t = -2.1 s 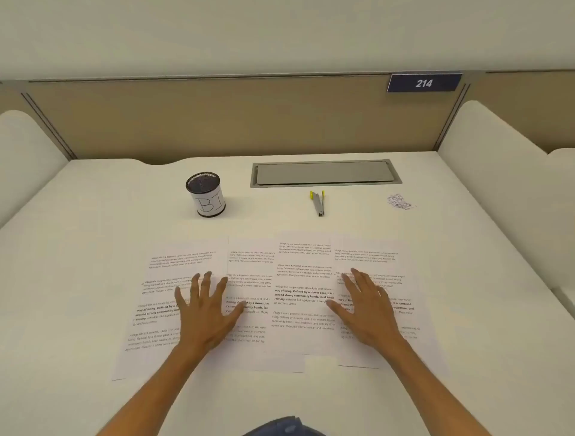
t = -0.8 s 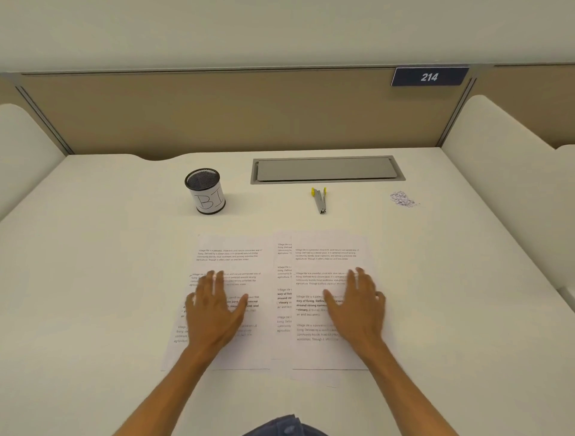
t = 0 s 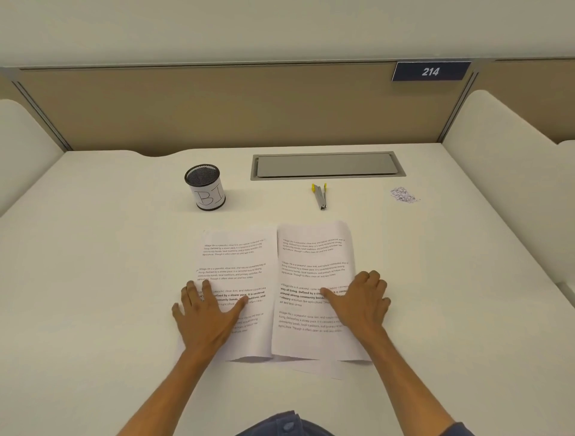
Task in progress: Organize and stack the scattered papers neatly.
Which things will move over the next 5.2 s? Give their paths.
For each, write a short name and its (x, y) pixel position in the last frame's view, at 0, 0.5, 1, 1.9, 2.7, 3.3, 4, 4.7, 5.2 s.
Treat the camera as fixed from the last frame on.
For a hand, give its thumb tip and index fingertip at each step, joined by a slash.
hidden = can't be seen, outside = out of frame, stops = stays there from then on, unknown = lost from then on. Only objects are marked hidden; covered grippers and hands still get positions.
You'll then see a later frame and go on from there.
stack of printed white papers: (277, 293) (278, 292) (300, 285) (291, 295) (301, 294) (299, 290) (302, 286) (322, 220) (322, 214)
left hand: (243, 297)/(204, 284) (242, 298)/(203, 284) (243, 295)/(205, 282) (272, 300)/(243, 274) (291, 306)/(265, 277) (292, 307)/(265, 278) (278, 275)/(245, 258) (291, 214)/(295, 210) (296, 195)/(298, 184)
right hand: (323, 288)/(359, 283) (342, 281)/(353, 274) (376, 275)/(371, 267) (324, 281)/(348, 288) (316, 280)/(348, 267) (311, 278)/(333, 264) (333, 269)/(327, 259) (360, 198)/(353, 196) (354, 180)/(353, 177)

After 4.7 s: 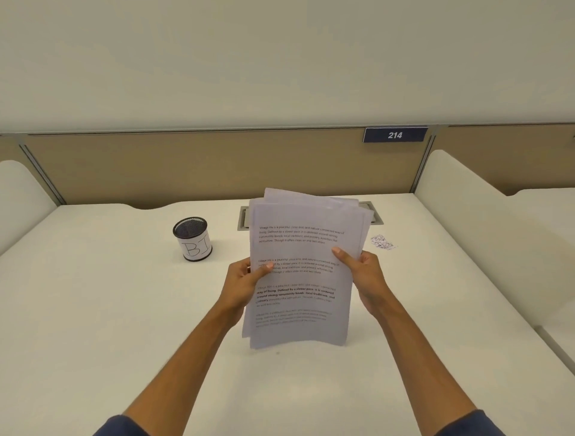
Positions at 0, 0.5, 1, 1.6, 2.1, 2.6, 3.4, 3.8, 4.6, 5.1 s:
stack of printed white papers: (301, 270) (299, 265) (302, 265) (301, 267) (301, 268) (299, 268) (267, 234) (288, 254) (292, 279) (294, 270)
left hand: (272, 265)/(276, 260) (276, 247)/(278, 237) (282, 232)/(284, 225) (282, 247)/(282, 234) (282, 249)/(281, 236) (279, 253)/(280, 242) (237, 232)/(228, 221) (219, 257)/(222, 239) (248, 282)/(245, 276) (254, 248)/(256, 257)
right hand: (334, 249)/(328, 246) (326, 233)/(326, 230) (324, 221)/(325, 214) (322, 238)/(323, 231) (325, 242)/(323, 237) (320, 249)/(320, 243) (310, 273)/(313, 264) (335, 267)/(333, 265) (333, 282)/(333, 279) (332, 255)/(337, 237)

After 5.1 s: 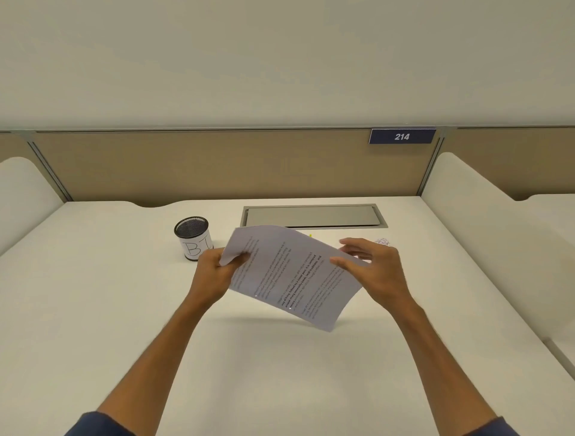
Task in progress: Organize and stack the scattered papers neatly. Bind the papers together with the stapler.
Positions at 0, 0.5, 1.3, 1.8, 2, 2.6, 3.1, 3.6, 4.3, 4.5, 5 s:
stack of printed white papers: (292, 275) (301, 249) (301, 269) (297, 267) (297, 279) (293, 291) (282, 312) (278, 313) (280, 309) (282, 307) (285, 305)
small grey and yellow stapler: (304, 242) (304, 242) (304, 242) (304, 242) (304, 242) (304, 242) (304, 242) (304, 245) (308, 236) (314, 227) (316, 231)
left hand: (252, 252)/(253, 260) (253, 228)/(240, 209) (274, 246)/(279, 239) (272, 241)/(277, 236) (266, 239)/(274, 238) (260, 245)/(268, 246) (257, 270)/(265, 273) (256, 272)/(263, 275) (259, 267)/(267, 270) (261, 264)/(269, 267) (267, 260)/(275, 263)
right hand: (331, 261)/(337, 241) (329, 247)/(325, 247) (321, 256)/(322, 249) (321, 259)/(318, 258) (323, 256)/(321, 258) (316, 265)/(314, 263) (320, 259)/(326, 262) (302, 242)/(313, 244) (306, 228)/(307, 230) (315, 219)/(309, 229) (313, 212)/(302, 230)

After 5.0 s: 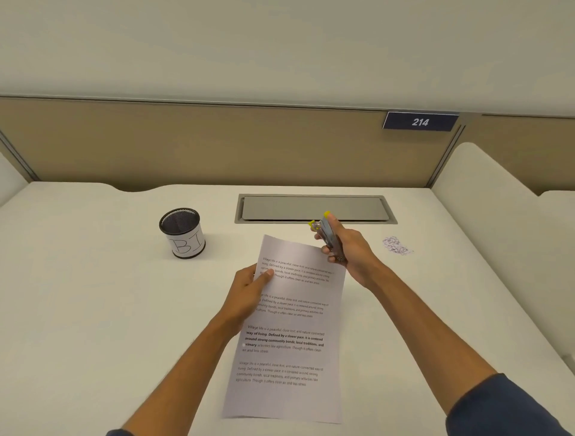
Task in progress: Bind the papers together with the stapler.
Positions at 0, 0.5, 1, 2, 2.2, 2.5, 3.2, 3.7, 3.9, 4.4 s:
stack of printed white papers: (291, 324) (297, 329) (305, 326) (306, 328) (306, 328) (308, 328) (309, 328) (308, 329) (310, 327) (312, 324)
small grey and yellow stapler: (330, 237) (312, 239) (311, 242) (311, 243) (310, 242) (312, 241) (313, 241) (311, 243) (314, 233) (325, 224)
left hand: (270, 269)/(280, 273) (281, 270)/(290, 271) (291, 267)/(301, 271) (294, 255)/(305, 258) (294, 254)/(306, 252) (295, 252)/(307, 248) (296, 252)/(308, 249) (296, 252)/(308, 250) (291, 252)/(302, 252) (287, 254)/(290, 246)
right hand: (326, 215)/(312, 234) (296, 249)/(297, 228) (293, 253)/(292, 231) (294, 251)/(288, 242) (293, 249)/(287, 243) (295, 249)/(288, 243) (296, 246)/(290, 242) (299, 245)/(293, 242) (306, 229)/(298, 235) (315, 208)/(312, 228)

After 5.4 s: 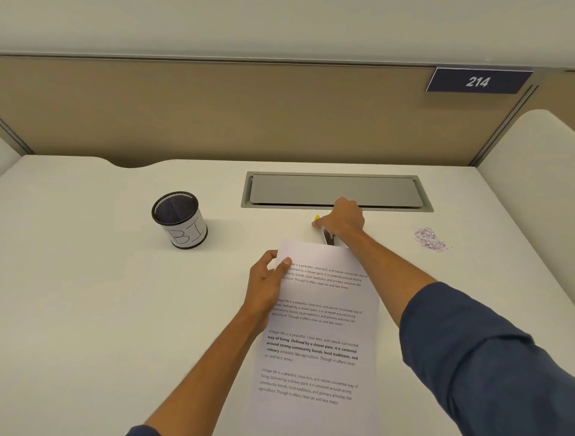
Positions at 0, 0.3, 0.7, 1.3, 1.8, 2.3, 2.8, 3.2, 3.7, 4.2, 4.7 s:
stack of printed white papers: (316, 334) (317, 333) (321, 347) (334, 379) (325, 373) (322, 393) (330, 370) (330, 374) (321, 358) (320, 348) (313, 341)
left hand: (289, 258)/(290, 259) (290, 257)/(295, 255) (306, 259)/(321, 263) (341, 316)/(334, 262) (312, 312)/(316, 259) (317, 309)/(315, 257) (289, 264)/(310, 266) (291, 267)/(305, 254) (301, 262)/(317, 262) (291, 249)/(304, 260) (279, 253)/(289, 264)
right hand: (313, 224)/(335, 217) (326, 190)/(337, 206) (322, 253)/(324, 252) (351, 283)/(340, 278) (352, 291)/(338, 275) (343, 282)/(342, 271) (344, 255)/(342, 233) (295, 257)/(300, 245) (310, 242)/(306, 245) (304, 249)/(303, 253) (324, 254)/(323, 256)

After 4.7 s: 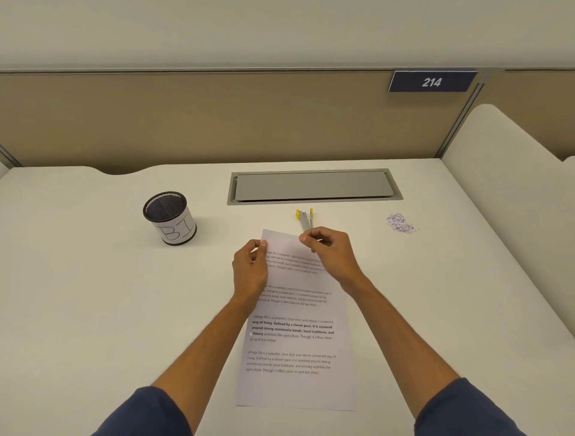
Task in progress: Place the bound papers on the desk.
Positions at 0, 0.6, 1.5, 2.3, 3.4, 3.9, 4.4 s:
stack of printed white papers: (297, 315) (299, 322) (301, 320) (296, 306) (298, 289) (301, 297) (298, 327)
left hand: (263, 239)/(272, 249) (258, 252)/(268, 262) (262, 250)/(270, 259) (251, 244)/(260, 243) (266, 276)/(274, 270) (266, 269)/(272, 263) (261, 264)/(268, 266)
right hand: (303, 236)/(301, 239) (396, 228)/(393, 230) (395, 222)/(397, 224) (327, 280)/(322, 273) (327, 283)/(324, 273) (327, 277)/(325, 275) (317, 295)/(317, 290)

